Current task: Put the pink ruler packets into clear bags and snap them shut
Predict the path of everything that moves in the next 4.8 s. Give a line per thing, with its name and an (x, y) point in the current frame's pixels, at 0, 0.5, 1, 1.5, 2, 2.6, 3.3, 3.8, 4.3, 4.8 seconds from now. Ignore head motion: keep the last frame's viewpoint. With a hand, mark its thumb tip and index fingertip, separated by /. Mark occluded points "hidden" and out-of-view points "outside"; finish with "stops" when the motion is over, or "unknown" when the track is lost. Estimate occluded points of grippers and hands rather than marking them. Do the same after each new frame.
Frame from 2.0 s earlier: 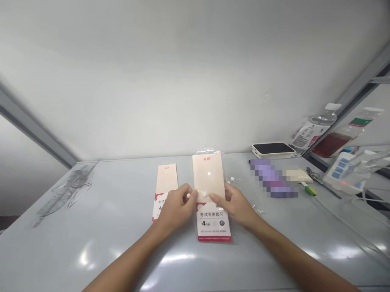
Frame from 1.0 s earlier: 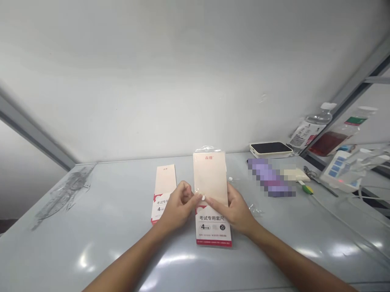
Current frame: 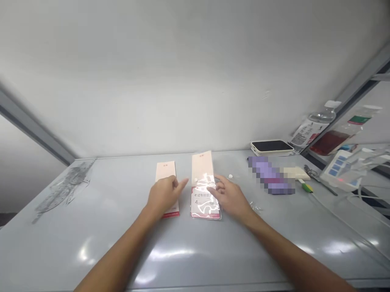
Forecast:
pink ruler packet: (166, 185) (164, 189) (164, 188) (164, 182) (201, 193) (199, 188) (191, 188) stops
clear snap bag: (244, 187) (244, 187) (238, 187) (244, 185) (242, 176) (245, 183) (221, 189) (221, 191) (220, 193) (217, 188)
left hand: (186, 180)/(176, 191) (173, 190)/(155, 187) (172, 187)/(156, 188) (165, 172)/(160, 179) (194, 185)/(195, 181) (193, 182)/(191, 172) (187, 180)/(184, 172) (187, 179)/(183, 170) (186, 176)/(184, 168) (181, 173)/(181, 167)
right hand: (210, 187)/(209, 176) (228, 176)/(235, 176) (233, 185)/(249, 187) (237, 176)/(251, 180) (223, 181)/(233, 189) (225, 182)/(219, 174) (213, 186)/(202, 177) (212, 187)/(200, 183) (209, 191)/(196, 186) (210, 193)/(198, 184)

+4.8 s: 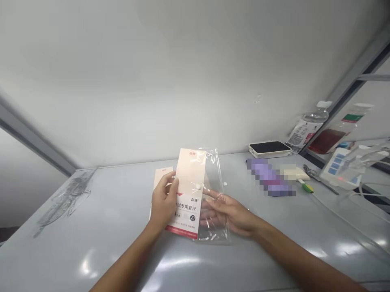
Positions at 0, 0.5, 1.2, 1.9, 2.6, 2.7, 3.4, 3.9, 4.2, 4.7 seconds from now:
pink ruler packet: (188, 193) (187, 194) (197, 197) (200, 197) (196, 200) (194, 200) (191, 200) (196, 200) (214, 217) (214, 217)
pink ruler packet: (159, 188) (159, 188) (159, 188) (159, 188) (159, 188) (159, 188) (159, 188) (159, 188) (160, 198) (178, 187)
clear snap bag: (210, 195) (199, 195) (200, 195) (201, 194) (197, 198) (194, 198) (192, 199) (198, 200) (215, 217) (215, 217)
left hand: (179, 180)/(179, 174) (182, 183)/(181, 176) (195, 195)/(184, 207) (198, 203)/(194, 205) (198, 197)/(199, 204) (197, 197)/(198, 205) (195, 193)/(194, 202) (173, 188)/(157, 192) (172, 197)/(154, 192) (178, 179)/(175, 177)
right hand: (208, 199)/(197, 190) (204, 205)/(193, 198) (207, 200)/(202, 194) (206, 203)/(201, 200) (207, 204)/(202, 199) (206, 204)/(201, 198) (205, 203)/(200, 197) (211, 194)/(214, 193) (228, 186)/(241, 184) (231, 179)/(242, 184)

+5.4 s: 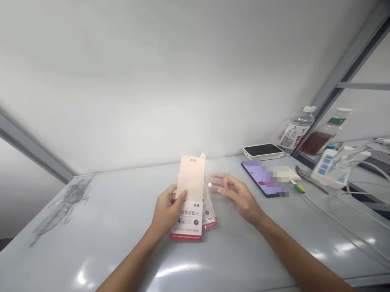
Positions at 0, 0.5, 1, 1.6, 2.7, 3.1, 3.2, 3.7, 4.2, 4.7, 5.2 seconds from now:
pink ruler packet: (190, 199) (189, 199) (188, 197) (189, 199) (201, 203) (204, 203) (205, 201) (204, 205) (202, 212) (193, 201) (197, 200)
clear snap bag: (218, 194) (217, 198) (213, 198) (212, 204) (203, 201) (204, 200) (205, 199) (205, 203) (203, 211) (194, 201) (198, 200)
left hand: (187, 192)/(188, 188) (186, 191)/(186, 187) (185, 192)/(184, 186) (184, 190)/(185, 186) (194, 200)/(181, 214) (199, 207)/(194, 215) (199, 208)/(194, 214) (201, 208)/(201, 207) (198, 207)/(195, 216) (187, 195)/(175, 211) (177, 189)/(178, 205)
right hand: (221, 188)/(228, 194) (218, 192)/(207, 180) (215, 193)/(202, 182) (213, 194)/(198, 188) (202, 205)/(197, 206) (204, 203)/(197, 206) (204, 204)/(196, 206) (204, 210)/(191, 209) (201, 218)/(193, 220) (207, 196)/(213, 202) (211, 188)/(208, 190)

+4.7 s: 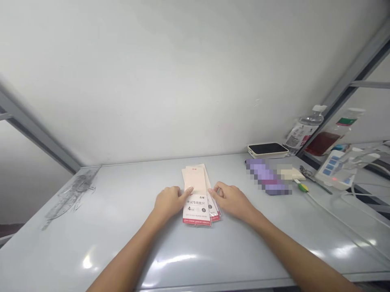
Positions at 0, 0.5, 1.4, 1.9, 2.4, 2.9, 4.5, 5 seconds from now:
pink ruler packet: (196, 195) (201, 195) (201, 195) (201, 195) (200, 193) (202, 186) (213, 197) (214, 204)
clear snap bag: (197, 195) (201, 195) (201, 195) (201, 195) (201, 193) (203, 186) (214, 197) (215, 204)
left hand: (190, 189)/(179, 204) (181, 183)/(181, 199) (174, 188)/(175, 201) (186, 193)/(182, 203) (194, 192)/(190, 185) (199, 191)/(197, 185) (205, 205)/(204, 195) (207, 206)/(203, 203)
right hand: (211, 191)/(216, 197) (215, 183)/(211, 185) (216, 191)/(214, 186) (214, 191)/(212, 186) (209, 190)/(208, 186) (211, 184)/(210, 179) (210, 192)/(205, 187) (209, 209)/(209, 205)

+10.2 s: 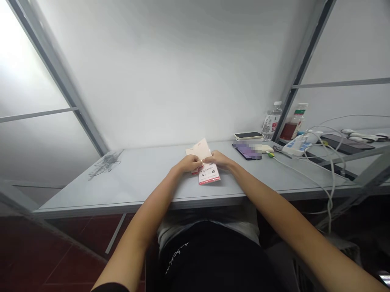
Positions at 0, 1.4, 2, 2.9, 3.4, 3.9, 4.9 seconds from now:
pink ruler packet: (190, 152) (190, 152) (190, 152) (190, 152) (190, 152) (190, 152) (198, 160)
pink ruler packet: (206, 161) (207, 161) (206, 163) (205, 156) (176, 157) (171, 164) (169, 164)
clear snap bag: (190, 152) (190, 152) (190, 152) (190, 152) (190, 152) (190, 152) (198, 160)
clear snap bag: (207, 161) (207, 161) (207, 163) (207, 156) (221, 159) (224, 160) hidden
left hand: (202, 164)/(199, 168) (202, 164)/(200, 168) (203, 164)/(200, 168) (199, 151)/(200, 154) (173, 152)/(171, 152) (168, 155)/(165, 154) (195, 160)/(193, 157)
right hand: (202, 160)/(200, 160) (203, 161)/(204, 163) (205, 164)/(206, 164) (203, 155)/(201, 154) (216, 151)/(216, 150) (219, 155)/(223, 152) (204, 153)/(204, 151)

